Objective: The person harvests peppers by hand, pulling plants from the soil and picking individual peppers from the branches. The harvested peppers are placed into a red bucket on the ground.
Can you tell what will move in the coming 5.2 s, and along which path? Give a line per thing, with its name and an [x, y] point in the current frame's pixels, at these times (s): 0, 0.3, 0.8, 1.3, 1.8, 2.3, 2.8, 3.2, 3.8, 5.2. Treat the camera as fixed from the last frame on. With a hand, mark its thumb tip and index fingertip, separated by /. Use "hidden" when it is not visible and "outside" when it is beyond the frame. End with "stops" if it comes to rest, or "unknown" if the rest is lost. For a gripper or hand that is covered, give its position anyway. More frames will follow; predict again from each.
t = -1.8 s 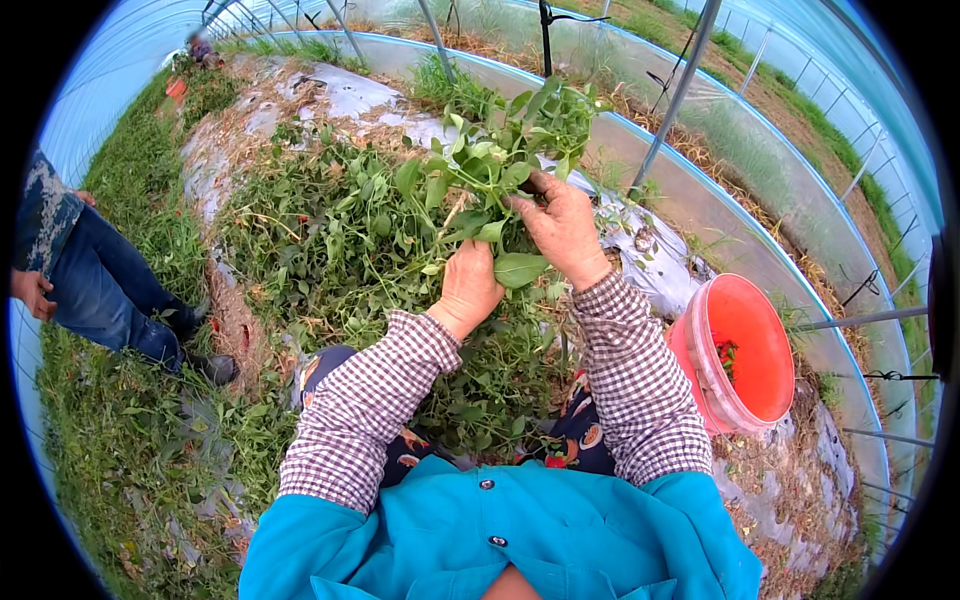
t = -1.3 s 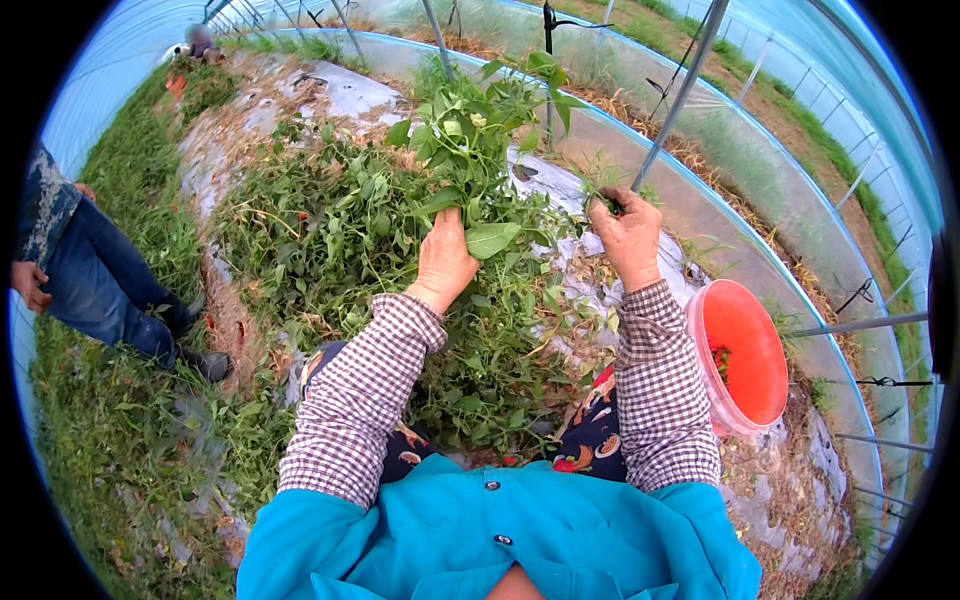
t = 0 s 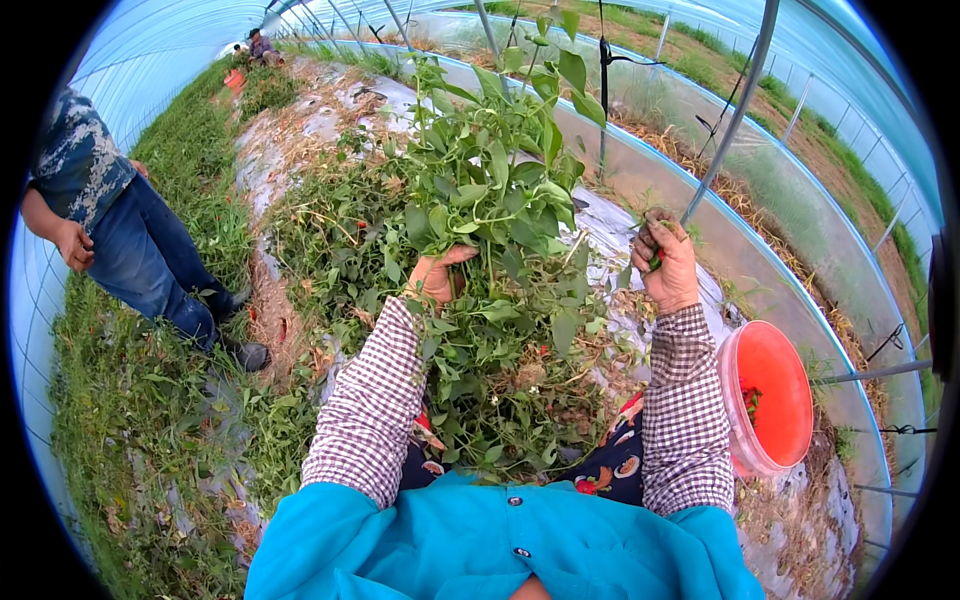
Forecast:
leafy pepper plant with roots: [483, 202] [501, 209] [436, 201] [422, 212] [449, 205] [491, 216] [492, 212] [516, 219] [487, 210] [483, 227]
small green pepper: [653, 252] [661, 240] [754, 377] hidden hidden hidden hidden hidden hidden hidden
left hand: [465, 250]/[476, 236] [475, 261]/[487, 244] [402, 222]/[416, 202] [391, 212]/[417, 201] [442, 245]/[436, 211] [467, 244]/[491, 234] [471, 243]/[489, 236] [499, 272]/[504, 254] [475, 259]/[469, 223] [451, 210]/[472, 202]
right hand: [662, 219]/[653, 215] [678, 219]/[663, 217] [744, 376]/[763, 369] [750, 374]/[755, 383] [574, 267]/[562, 233] [592, 233]/[591, 218] [586, 220]/[574, 213] [598, 229]/[583, 218] [647, 228]/[653, 232] [527, 330]/[500, 276]

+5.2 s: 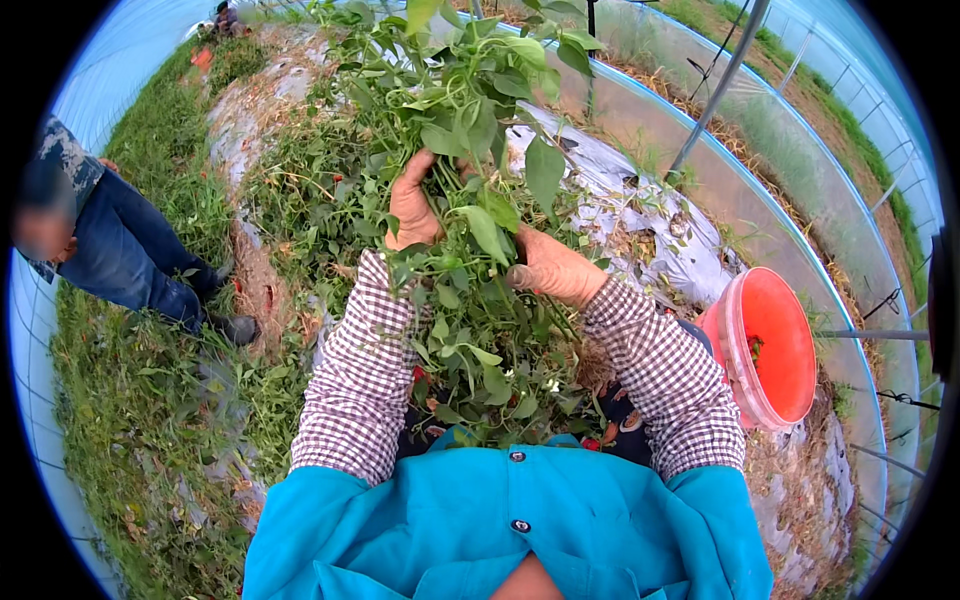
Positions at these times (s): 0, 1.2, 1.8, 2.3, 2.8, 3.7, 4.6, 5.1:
leafy pepper plant with roots: [462, 165] [686, 167] [626, 142] [594, 143] [570, 187] [560, 219] [537, 239] [537, 239]
handful of green peppers: hidden hidden hidden hidden [502, 222] [510, 217] [552, 226] hidden
left hand: [425, 150]/[448, 140] [502, 287]/[513, 259] [507, 178]/[480, 134] [477, 174]/[486, 174] [489, 184]/[514, 198] [503, 190]/[515, 191] [524, 214]/[531, 225] [500, 209]/[504, 217]
right hand: [518, 275]/[484, 218] [718, 179]/[684, 161] [654, 190]/[613, 182] [651, 200]/[607, 196] [560, 226]/[580, 219] [560, 224]/[561, 217] [530, 233]/[542, 226] [571, 200]/[572, 196]

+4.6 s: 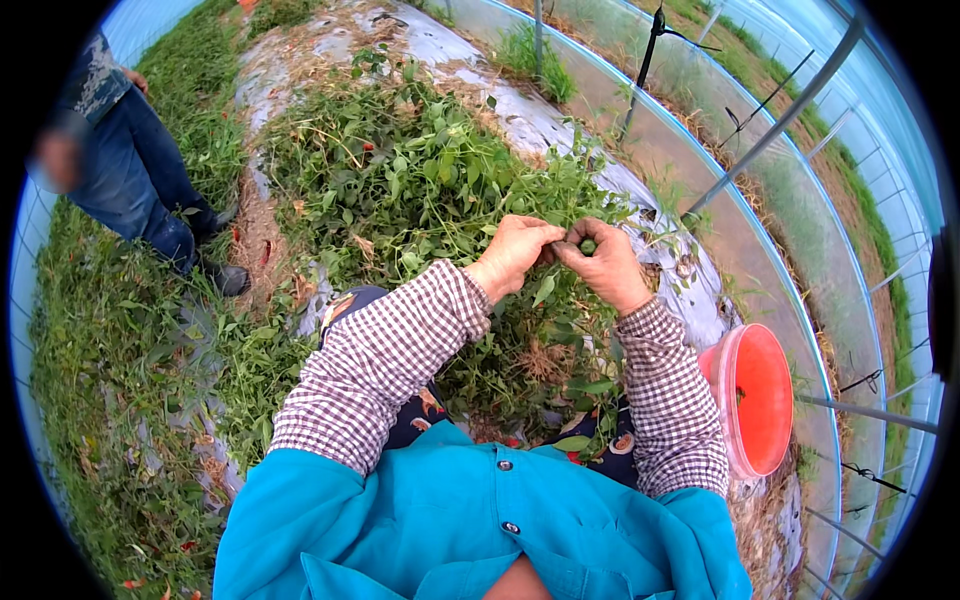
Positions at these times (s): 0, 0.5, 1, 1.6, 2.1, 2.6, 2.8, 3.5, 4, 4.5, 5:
leafy pepper plant with roots: [562, 255] [562, 255] [573, 244] [688, 219] [685, 227] [615, 77] [584, 19] [605, 3] [164, 283] [268, 461] [282, 461]
handful of green peppers: [585, 246] hidden hidden hidden hidden [718, 223] [661, 212] hidden hidden hidden hidden
left hand: [559, 227]/[562, 239] [538, 217]/[538, 225] [562, 246]/[565, 253] [569, 273]/[566, 255] [605, 272]/[596, 240] [514, 93]/[511, 90] [476, 27]/[468, 34] outside [94, 373]/[106, 365] [307, 548]/[299, 550] [341, 529]/[343, 530]
right hand: [563, 247]/[575, 243] [604, 223]/[604, 219] [557, 261]/[574, 255] [719, 225]/[716, 203] [747, 203]/[724, 187] [743, 198]/[730, 186] [669, 175]/[656, 161] [575, 220]/[567, 202] [579, 253]/[568, 249] [582, 261]/[573, 255] [590, 273]/[578, 263]

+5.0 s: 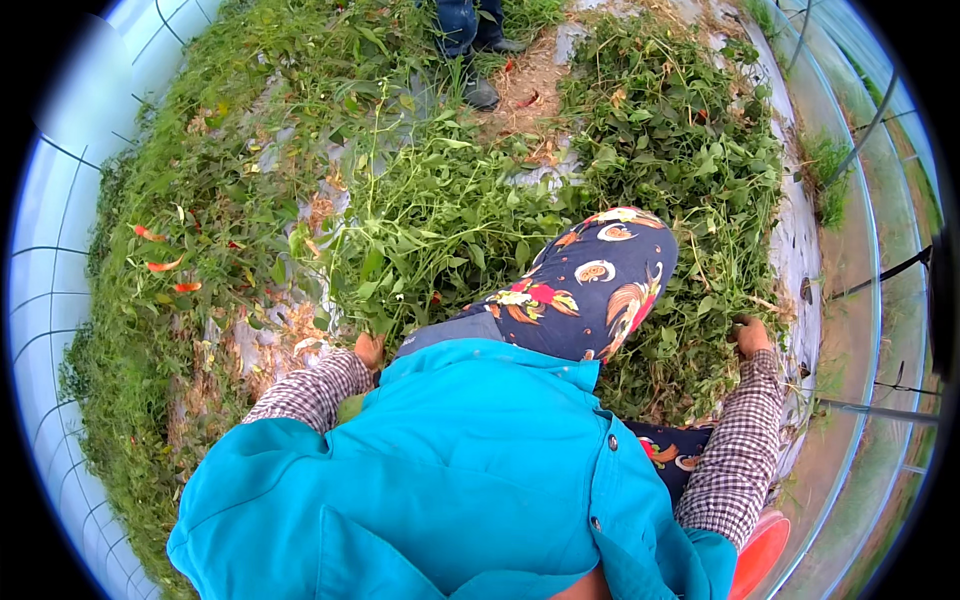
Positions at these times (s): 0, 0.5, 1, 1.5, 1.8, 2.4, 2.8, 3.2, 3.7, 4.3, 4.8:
leafy pepper plant with roots: [398, 247] [419, 248] [406, 252] [548, 193] stops
leafy pepper plant with a red pepper: [713, 240] [713, 240] [713, 240] [713, 240] [713, 240] [713, 240] [751, 279] [828, 341] [917, 330] [912, 342] [853, 257]
left hand: [388, 333]/[387, 336] [391, 340]/[389, 335] [393, 357]/[391, 351] [451, 291]/[437, 253] [447, 294]/[434, 256] [439, 288]/[439, 260] [441, 290]/[442, 262] [458, 298]/[449, 258] [499, 200]/[486, 183] [750, 323]/[749, 274] [807, 263]/[810, 252]
right hand: [740, 336]/[737, 323] [745, 335]/[743, 327] [753, 324]/[751, 324] [792, 344]/[791, 344] [768, 322]/[768, 320] [740, 306]/[741, 292] [737, 339]/[736, 328] [876, 417]/[881, 404] [891, 387]/[888, 397] [818, 345]/[819, 341] [756, 310]/[775, 300]

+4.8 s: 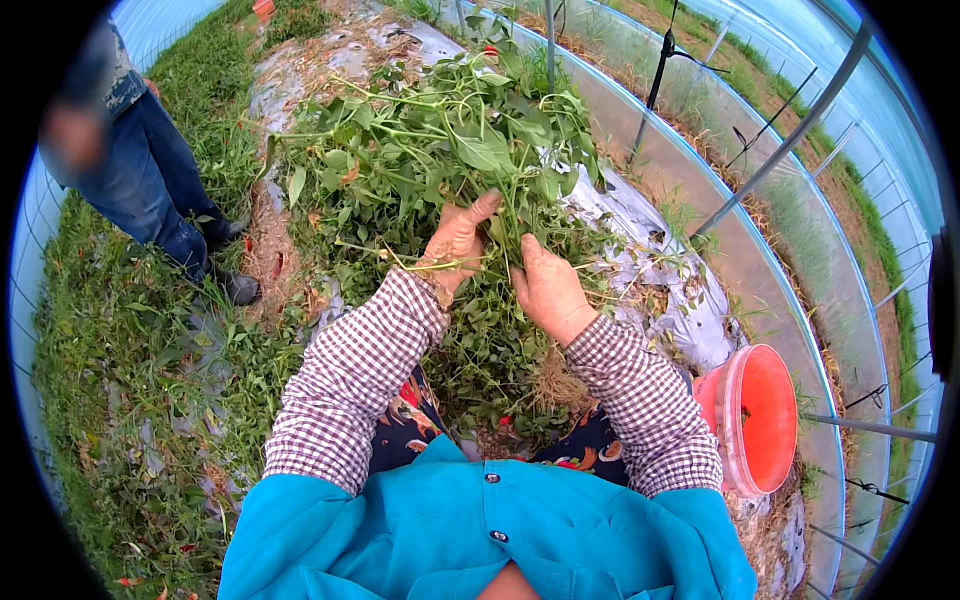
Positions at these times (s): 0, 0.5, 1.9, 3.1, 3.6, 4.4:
leafy pepper plant with a red pepper: [465, 157] [448, 176] [494, 180] [439, 201] [497, 183] [460, 109]
handful of green peppers: hidden hidden hidden [588, 263] [618, 249] [653, 233]
left hand: [496, 194]/[507, 175] [411, 195]/[434, 189] [430, 212]/[462, 213] [379, 217]/[415, 215] [455, 209]/[486, 209] [439, 79]/[467, 80]
right hand: [517, 271]/[527, 243] [515, 268]/[511, 255] [539, 276]/[510, 252] [584, 217]/[569, 211] [566, 231]/[554, 225] [666, 202]/[658, 197]

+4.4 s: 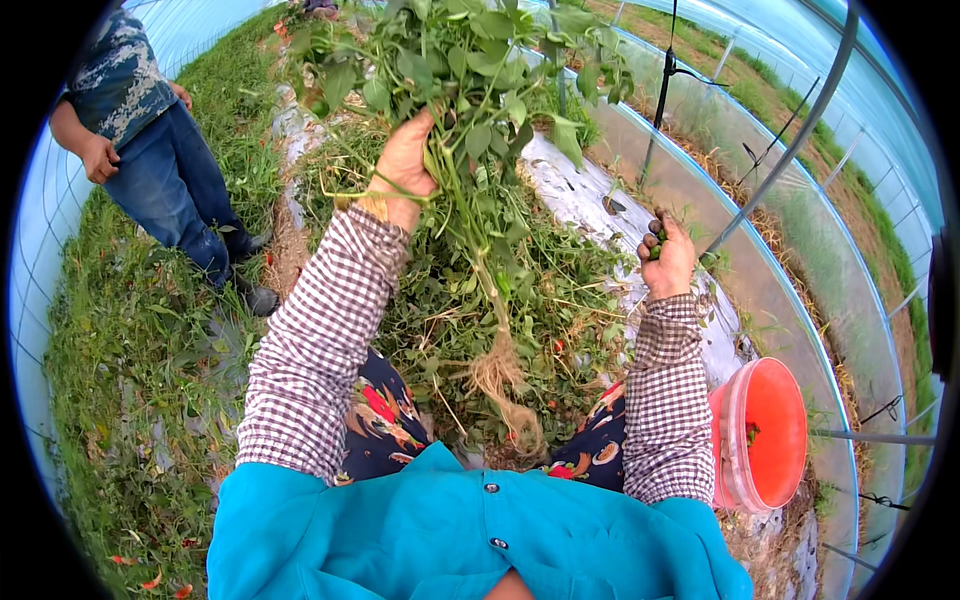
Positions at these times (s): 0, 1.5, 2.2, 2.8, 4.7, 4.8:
leafy pepper plant with a red pepper: [458, 127] [490, 227] [497, 218] [102, 297] [274, 453] [274, 453]
left hand: [440, 100]/[467, 101] [424, 233]/[432, 209] [442, 227]/[449, 197] [88, 264]/[83, 247] [263, 482]/[268, 486] [272, 483]/[276, 486]
right hand: [668, 214]/[660, 209] [662, 214]/[656, 210] [757, 362]/[766, 363] [747, 386]/[770, 369] [756, 326]/[770, 311] [746, 316]/[760, 299]

